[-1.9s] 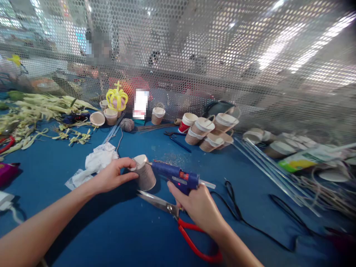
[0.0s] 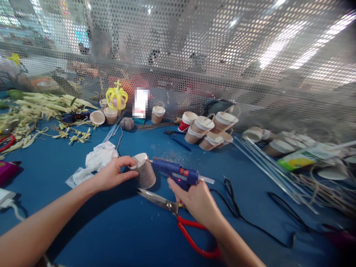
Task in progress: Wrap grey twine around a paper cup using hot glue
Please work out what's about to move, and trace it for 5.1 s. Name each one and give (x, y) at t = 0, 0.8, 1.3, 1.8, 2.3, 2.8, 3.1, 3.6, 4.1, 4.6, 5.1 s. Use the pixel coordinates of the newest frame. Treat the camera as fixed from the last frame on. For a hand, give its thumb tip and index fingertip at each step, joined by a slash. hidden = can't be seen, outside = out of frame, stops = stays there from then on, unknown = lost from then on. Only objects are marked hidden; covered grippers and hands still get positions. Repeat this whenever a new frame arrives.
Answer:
twine-wrapped paper cup: (145, 171) (144, 171) (143, 171) (144, 176) (146, 183) (147, 187) (148, 188) (148, 187) (150, 173) (148, 170) (149, 181)
blue hot glue gun: hidden (178, 154) (178, 157) (176, 162) stops
grey twine strand: (120, 141) (120, 141) (120, 141) (131, 146) (139, 142) (141, 144) (139, 145) (138, 146) (131, 145) (129, 146) (128, 146)
left hand: (137, 172)/(134, 174) (138, 172)/(135, 174) (139, 178)/(140, 178) (140, 180)/(139, 179) (139, 177)/(138, 177) (139, 183)/(136, 181) (137, 185)/(137, 186) (138, 187)/(136, 188) (138, 180)/(140, 176) (137, 174)/(138, 177) (139, 177)/(139, 182)

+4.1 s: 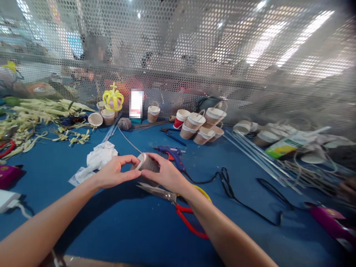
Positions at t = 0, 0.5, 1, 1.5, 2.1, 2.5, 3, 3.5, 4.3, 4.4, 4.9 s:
twine-wrapped paper cup: (149, 166) (147, 164) (148, 173) (152, 175) (150, 171) stops
blue hot glue gun: (172, 154) (172, 154) (172, 154) (172, 154) (172, 154) (172, 154) (176, 157) (172, 168) (174, 168) (173, 170) (177, 166)
grey twine strand: (130, 142) (128, 143) (127, 142) (120, 140) (114, 146) stops
left hand: (139, 172)/(140, 170) (137, 168)/(138, 171) (139, 170)/(139, 175) (143, 176)/(143, 179) (141, 167)/(138, 172) (141, 167)/(139, 171) (140, 165)/(144, 157) stops
right hand: (141, 171)/(143, 154) (139, 173)/(142, 153) (134, 151)/(138, 159) (124, 148)/(118, 152) (164, 140)/(165, 145) (173, 160)/(175, 157) (170, 168)/(169, 170) (168, 176)/(166, 173) (169, 176)/(169, 178) (169, 177)/(169, 179) (172, 174)/(172, 178)

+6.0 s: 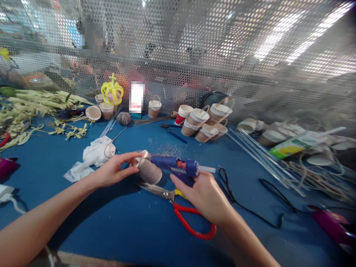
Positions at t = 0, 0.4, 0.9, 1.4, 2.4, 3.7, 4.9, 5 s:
twine-wrapped paper cup: (149, 168) (149, 168) (148, 168) (149, 172) (149, 184) (148, 190) (143, 189) (141, 191)
blue hot glue gun: (177, 166) (188, 148) (178, 151) (181, 156) stops
grey twine strand: (112, 141) (112, 141) (112, 141) (112, 141) (116, 144) (134, 148) stops
left hand: (138, 168)/(145, 155) (138, 167)/(144, 156) (137, 169)/(144, 156) (138, 172)/(145, 157) (138, 171)/(147, 153) (142, 181)/(143, 175) (144, 178)/(142, 179) (143, 179)/(142, 181)
right hand: (172, 173)/(170, 175) (181, 155)/(183, 159) (177, 152)/(182, 155) (137, 148)/(143, 154) (153, 155)/(155, 161) (154, 169)/(158, 170) (155, 172)/(160, 176) (154, 173)/(158, 179)

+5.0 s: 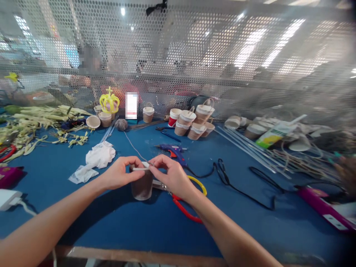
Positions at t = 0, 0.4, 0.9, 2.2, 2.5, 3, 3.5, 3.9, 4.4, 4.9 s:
twine-wrapped paper cup: (142, 182) (142, 183) (150, 189) (144, 164) stops
blue hot glue gun: (172, 151) (172, 151) (172, 151) (174, 155) (174, 166) (171, 169) (169, 171) stops
grey twine strand: (133, 148) (134, 148) (128, 152) (123, 142) stops
left hand: (143, 171)/(142, 173) (141, 172)/(139, 177) (148, 173)/(143, 177) (138, 159)/(137, 164) (139, 159)/(138, 164) (140, 161)/(143, 159) (140, 164)/(143, 157) stops
right hand: (151, 165)/(156, 169) (150, 165)/(154, 167) (118, 141)/(121, 141) (165, 164)/(164, 164) (164, 174)/(164, 177) (164, 169)/(163, 175) (164, 171)/(162, 177) stops

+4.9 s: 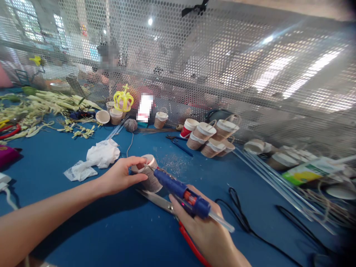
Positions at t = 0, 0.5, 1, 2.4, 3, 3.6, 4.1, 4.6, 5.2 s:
blue hot glue gun: (183, 194) (183, 193) (183, 193) (178, 197) (185, 190) (187, 185) (189, 184) (187, 187) (184, 192)
right hand: (177, 194)/(172, 199) (177, 193)/(173, 201) (178, 193)/(176, 203) (171, 199)/(175, 208) (180, 190)/(174, 197) (179, 188)/(174, 191) (182, 197)/(174, 191) unknown

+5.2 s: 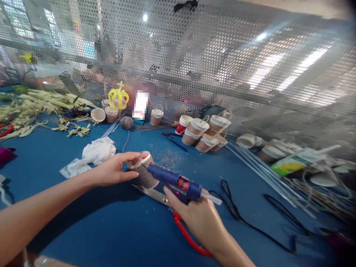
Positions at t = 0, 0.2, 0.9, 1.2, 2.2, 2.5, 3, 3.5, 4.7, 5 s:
blue hot glue gun: (176, 183) (180, 179) (187, 159) (179, 152) hidden hidden hidden hidden (169, 159) (169, 159)
grey twine strand: (127, 140) (127, 140) (127, 140) (127, 140) (129, 147) (132, 145) (136, 144) (137, 146) (131, 141) (131, 142)
left hand: (138, 172)/(146, 154) (137, 173)/(147, 154) (137, 171)/(146, 155) (138, 171)/(146, 155) (140, 175)/(150, 163) (140, 172)/(145, 168) (138, 172)/(144, 170) (139, 173)/(143, 173) (138, 166)/(142, 164) (139, 166)/(143, 165)
right hand: (173, 188)/(165, 188) (173, 188)/(166, 187) (177, 167)/(180, 172) (174, 153)/(179, 162) (149, 149)/(149, 155) (156, 153)/(157, 155) (159, 151)/(158, 153) (157, 153)/(156, 155) (144, 170)/(138, 161) (143, 170)/(138, 162)

